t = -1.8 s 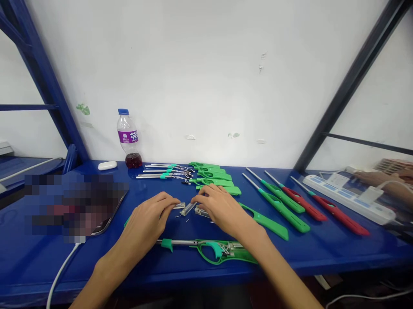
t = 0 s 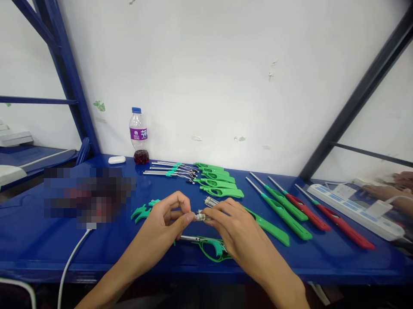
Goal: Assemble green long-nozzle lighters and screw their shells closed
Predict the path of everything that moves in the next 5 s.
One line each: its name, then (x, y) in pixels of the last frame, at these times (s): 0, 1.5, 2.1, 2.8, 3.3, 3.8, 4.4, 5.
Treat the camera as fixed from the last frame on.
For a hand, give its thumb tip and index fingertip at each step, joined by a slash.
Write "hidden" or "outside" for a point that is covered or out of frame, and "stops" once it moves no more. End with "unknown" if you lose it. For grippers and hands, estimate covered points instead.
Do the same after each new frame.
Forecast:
green lighter shell cover: (266, 226) (266, 226) (265, 223) (266, 227) (264, 219) (268, 214) (246, 232) (225, 245)
clear gas cartridge: (202, 217) (243, 221) (228, 226) stops
left hand: (200, 210)/(187, 218) (217, 251)/(231, 252) (218, 257)/(234, 253) (219, 255)/(233, 254) (219, 256)/(232, 252) (219, 256)/(233, 245) (204, 227)/(212, 210) (194, 236)/(202, 240)
right hand: (213, 221)/(200, 218) (248, 225)/(242, 220) (257, 215)/(253, 212) (265, 228)/(266, 224) (260, 221)/(260, 214) (266, 215)/(267, 215) (246, 243)/(236, 225) (221, 261)/(220, 243)

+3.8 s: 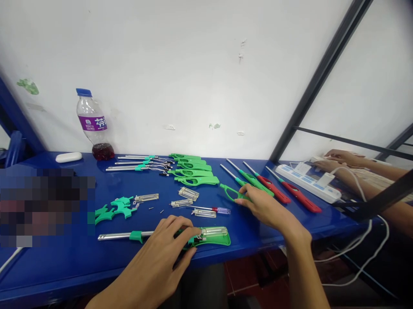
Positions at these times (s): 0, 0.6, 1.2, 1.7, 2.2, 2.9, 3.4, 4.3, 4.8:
green long-nozzle lighter: (192, 237) (192, 237) (180, 238) (182, 240) (182, 238) (189, 217) (191, 223) (190, 229) (189, 229)
green lighter shell cover: (239, 197) (212, 218) (193, 234) (195, 235) (194, 236) (200, 220) (203, 225) (198, 227) (195, 228)
left hand: (190, 245)/(204, 232) (171, 219)/(180, 201) (163, 229)/(172, 232) (163, 231)/(171, 236) (161, 231)/(168, 239) (160, 208)/(170, 196) (165, 216)/(173, 217) (157, 218)/(167, 222) (160, 220)/(169, 222)
right hand: (238, 198)/(239, 198) (213, 229)/(206, 212) (191, 249)/(191, 232) (194, 246)/(191, 232) (198, 246)/(194, 237) (199, 231)/(202, 224) (202, 236)/(198, 222) (190, 228)/(196, 238) (184, 229)/(199, 249)

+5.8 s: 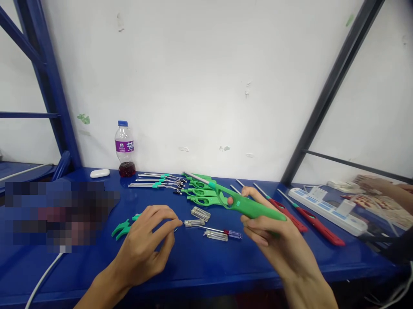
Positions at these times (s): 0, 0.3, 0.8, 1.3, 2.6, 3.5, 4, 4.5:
green long-nozzle lighter: (232, 200) (231, 197) (222, 203) (206, 207) (177, 223) (178, 233) (179, 234) (181, 231)
green lighter shell cover: (249, 207) (249, 204) (240, 210) (226, 215) (196, 219) (196, 233) stops
left hand: (169, 223)/(183, 225) (167, 223)/(180, 229) (169, 222)/(181, 228) (174, 221)/(185, 208) (178, 224)/(189, 212) (179, 230)/(186, 228) (181, 236)/(188, 232) (181, 233)/(189, 229)
right hand: (246, 223)/(244, 198) (243, 216)/(237, 190) (235, 223)/(234, 198) (223, 229)/(218, 208) (214, 220)/(205, 218) (199, 247)/(190, 235) (199, 246)/(189, 228) (202, 244)/(192, 225)

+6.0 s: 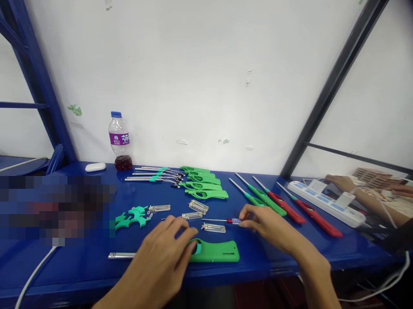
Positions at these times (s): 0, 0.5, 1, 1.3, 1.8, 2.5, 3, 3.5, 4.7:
small screwdriver with clear and red handle: (229, 221) (249, 205) (246, 204) (237, 208) (222, 209) (211, 203) (213, 206) (214, 206) (218, 204)
left hand: (188, 237)/(196, 234) (172, 215)/(173, 218) (169, 213)/(170, 226) (170, 209)/(170, 215) (171, 206)/(168, 208) (172, 206)/(169, 205) (172, 212)/(172, 211) (175, 214)/(175, 216) (179, 217)/(178, 216)
right hand: (242, 221)/(242, 223) (264, 206)/(263, 207) (264, 203)/(260, 207) (252, 204)/(249, 206) (235, 206)/(233, 208) (230, 204)/(229, 205) (232, 202)/(231, 204) (234, 198)/(232, 201) (235, 190)/(239, 204)

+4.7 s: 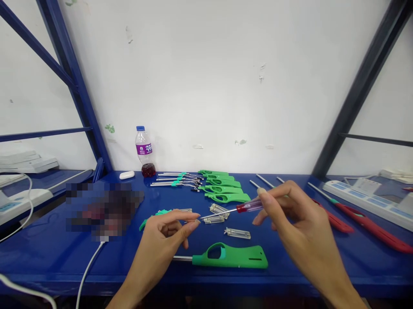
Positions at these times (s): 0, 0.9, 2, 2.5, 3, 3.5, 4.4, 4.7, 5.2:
green long-nozzle lighter: (214, 256) (214, 256) (214, 256) (214, 256) (214, 256) (214, 256) (212, 250) (201, 252) (187, 251)
green lighter shell cover: (235, 257) (235, 257) (235, 257) (235, 257) (235, 257) (235, 257) (242, 249) (232, 251) (217, 250)
small screwdriver with clear and red handle: (240, 209) (237, 210) (241, 212) (241, 213) (243, 214) (279, 223) (276, 220) (262, 220) (245, 222)
tiny metal screw: (199, 220) (201, 222) (205, 228) (208, 228) (220, 241) (267, 249) hidden hidden hidden
left hand: (201, 221)/(200, 219) (202, 221)/(203, 222) (204, 224)/(207, 230) (207, 229)/(211, 231) (219, 238)/(221, 225) (262, 246)/(273, 249) (250, 258)/(261, 244) (237, 258)/(251, 251) (224, 255)/(235, 244)
right hand: (258, 194)/(263, 208) (255, 197)/(254, 206) (262, 200)/(253, 208) (262, 199)/(254, 204) (245, 205)/(239, 192) (272, 218)/(262, 216) (275, 210)/(259, 205) (254, 209)/(249, 200) (243, 209)/(235, 211)

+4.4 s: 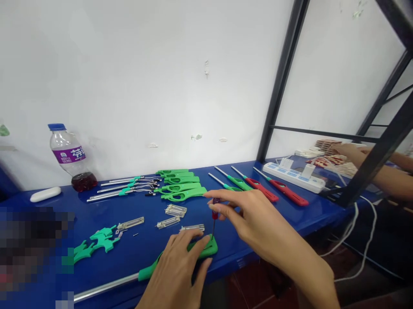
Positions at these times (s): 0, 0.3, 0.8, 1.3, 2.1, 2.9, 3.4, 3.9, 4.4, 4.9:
green long-nozzle lighter: (159, 264) (146, 271) (125, 277) stops
green lighter shell cover: (192, 250) (183, 255) (165, 261) (161, 262) stops
small screwdriver with clear and red handle: (215, 215) (204, 217) (185, 226) (183, 226) (186, 224) (180, 228) (184, 227) (185, 222) (182, 225) (183, 226)
left hand: (201, 255)/(211, 238) (189, 260)/(202, 248) (174, 263)/(185, 247) (172, 265)/(186, 247) (174, 263)/(186, 248) (173, 260)/(188, 246) stops
right hand: (214, 205)/(201, 203) (196, 208)/(193, 200) (183, 212)/(177, 215) (186, 214)/(173, 209) (183, 213)/(171, 208) (170, 226)/(161, 215) (177, 225)/(168, 219) (181, 217)/(168, 206) (174, 221)/(170, 216) (177, 216)/(172, 215)

